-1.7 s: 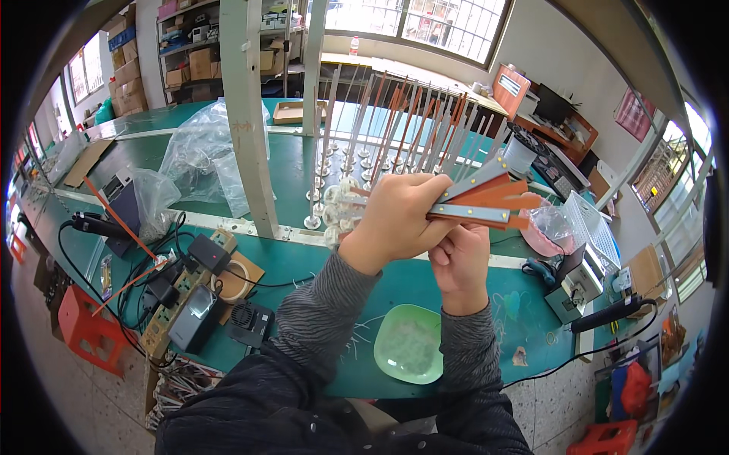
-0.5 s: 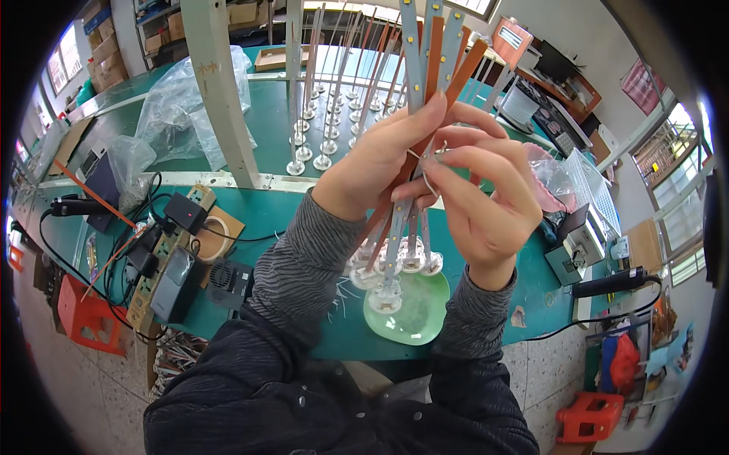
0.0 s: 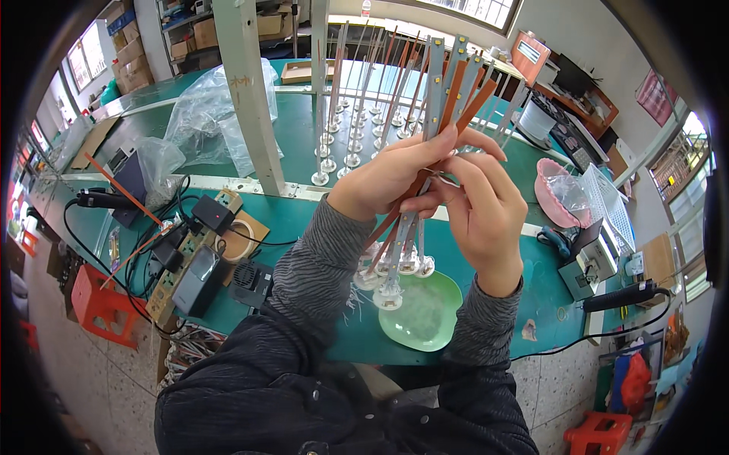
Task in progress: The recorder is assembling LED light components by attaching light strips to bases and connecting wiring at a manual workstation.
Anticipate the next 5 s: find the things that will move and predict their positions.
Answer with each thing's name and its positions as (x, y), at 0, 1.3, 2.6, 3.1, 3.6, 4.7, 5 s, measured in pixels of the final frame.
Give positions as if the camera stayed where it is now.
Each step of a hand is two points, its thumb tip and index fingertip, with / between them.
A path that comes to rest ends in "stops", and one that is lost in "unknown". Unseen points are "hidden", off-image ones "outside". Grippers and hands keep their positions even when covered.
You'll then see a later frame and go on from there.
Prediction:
bundle of LED strips with white bases: (421, 176) (422, 151) (421, 168) (411, 157) (415, 170) (434, 160) (400, 163)
white twist tie: (436, 174) (442, 165) hidden (425, 162) hidden hidden (419, 161)
left hand: (452, 116)/(491, 154) (456, 122)/(471, 130) (458, 156)/(468, 157) (439, 118)/(465, 143) (448, 127)/(473, 152) (458, 167)/(464, 136) (425, 103)/(455, 125)
right hand: (444, 179)/(448, 160) (446, 166)/(442, 150) (437, 172)/(426, 182) (442, 180)/(438, 162) (432, 183)/(434, 171) (434, 174)/(425, 182) (461, 162)/(462, 148)

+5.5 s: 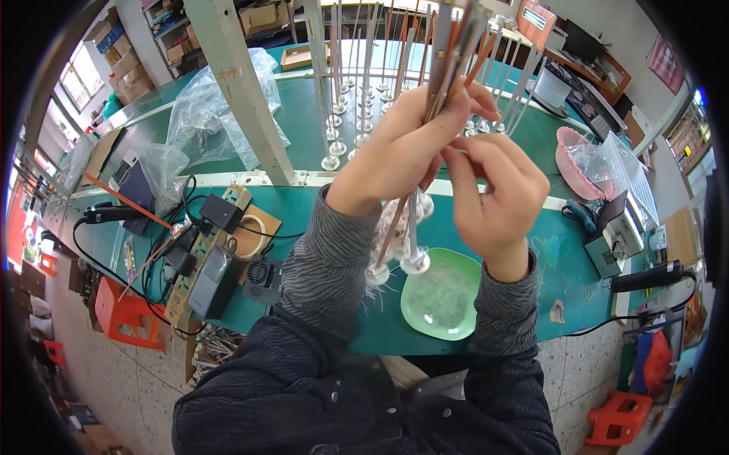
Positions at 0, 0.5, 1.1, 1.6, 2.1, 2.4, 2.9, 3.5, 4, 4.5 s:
bundle of LED strips with white bases: (424, 142) (432, 132) (517, 166) (126, 369) (85, 386) (159, 391) (219, 369) (241, 351) stops
left hand: (467, 93)/(488, 103) (465, 86)/(518, 107) (633, 66)/(608, 110) unknown
right hand: (451, 150)/(452, 145) (449, 133)/(441, 132) (513, 196)/(542, 136) (522, 179)/(527, 139) (494, 163)/(492, 149) (511, 197)/(512, 187) (506, 238)/(525, 239) (528, 249)/(532, 246) (513, 249)/(521, 246) (517, 262)/(511, 274)

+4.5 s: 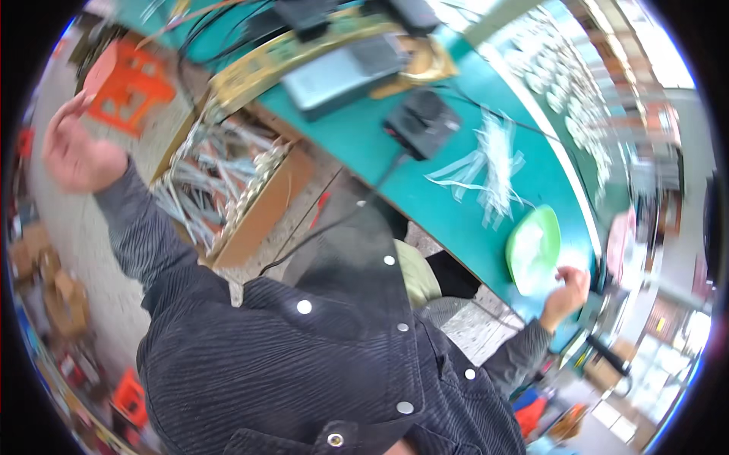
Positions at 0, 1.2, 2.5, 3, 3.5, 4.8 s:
LED strip with round white base: hidden (631, 149) (643, 166) (641, 204) hidden (513, 131)
right hand: (578, 268)/(564, 270) (607, 154)/(610, 159) (656, 251)/(673, 261) (666, 246)/(679, 249) (521, 255)/(530, 243) (558, 289)/(565, 288)

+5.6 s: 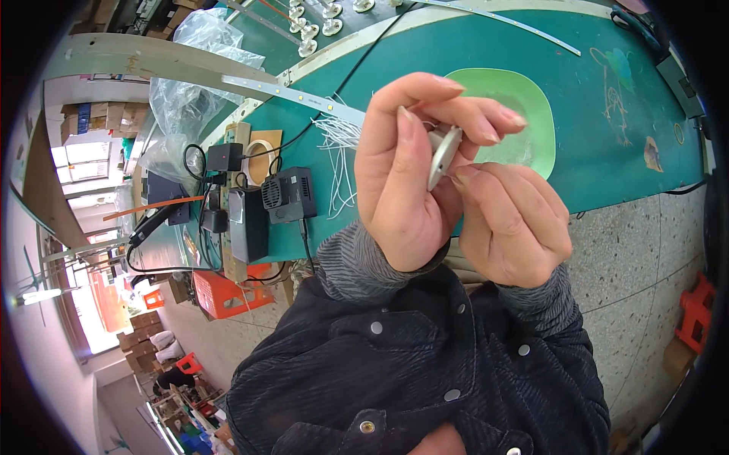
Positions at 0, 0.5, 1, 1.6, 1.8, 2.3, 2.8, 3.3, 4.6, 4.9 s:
LED strip with round white base: (336, 108) (340, 104) (415, 80) (486, 47) (468, 43) (453, 54) (468, 57) (434, 74) (599, 39) (599, 39)
LED strip with round white base: (501, 19) (501, 19) (501, 19) (501, 19) (501, 19) (501, 19) (501, 19) (501, 19) (501, 19) (428, 5)
left hand: (389, 123)/(447, 75) (374, 128)/(448, 87) (432, 123)/(608, 54) unknown
right hand: (470, 173)/(471, 166) (449, 184)/(448, 166) (513, 198)/(554, 211) unknown

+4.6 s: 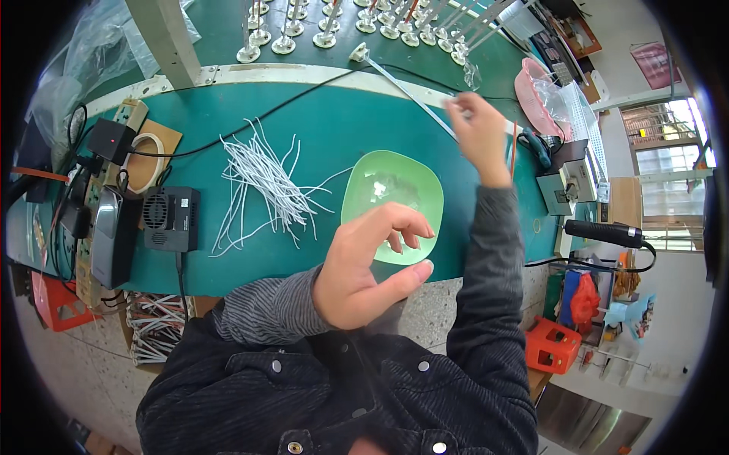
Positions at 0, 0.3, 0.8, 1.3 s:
LED strip with round white base: (408, 94) (399, 83) (437, 82) (457, 276)
left hand: (410, 268)/(425, 232) (407, 245)/(413, 217) (410, 229)/(403, 208) (425, 317)/(432, 302)
right hand: (449, 102)/(458, 107) (425, 105)/(431, 105) (457, 98)/(454, 92) (510, 211)/(505, 201)

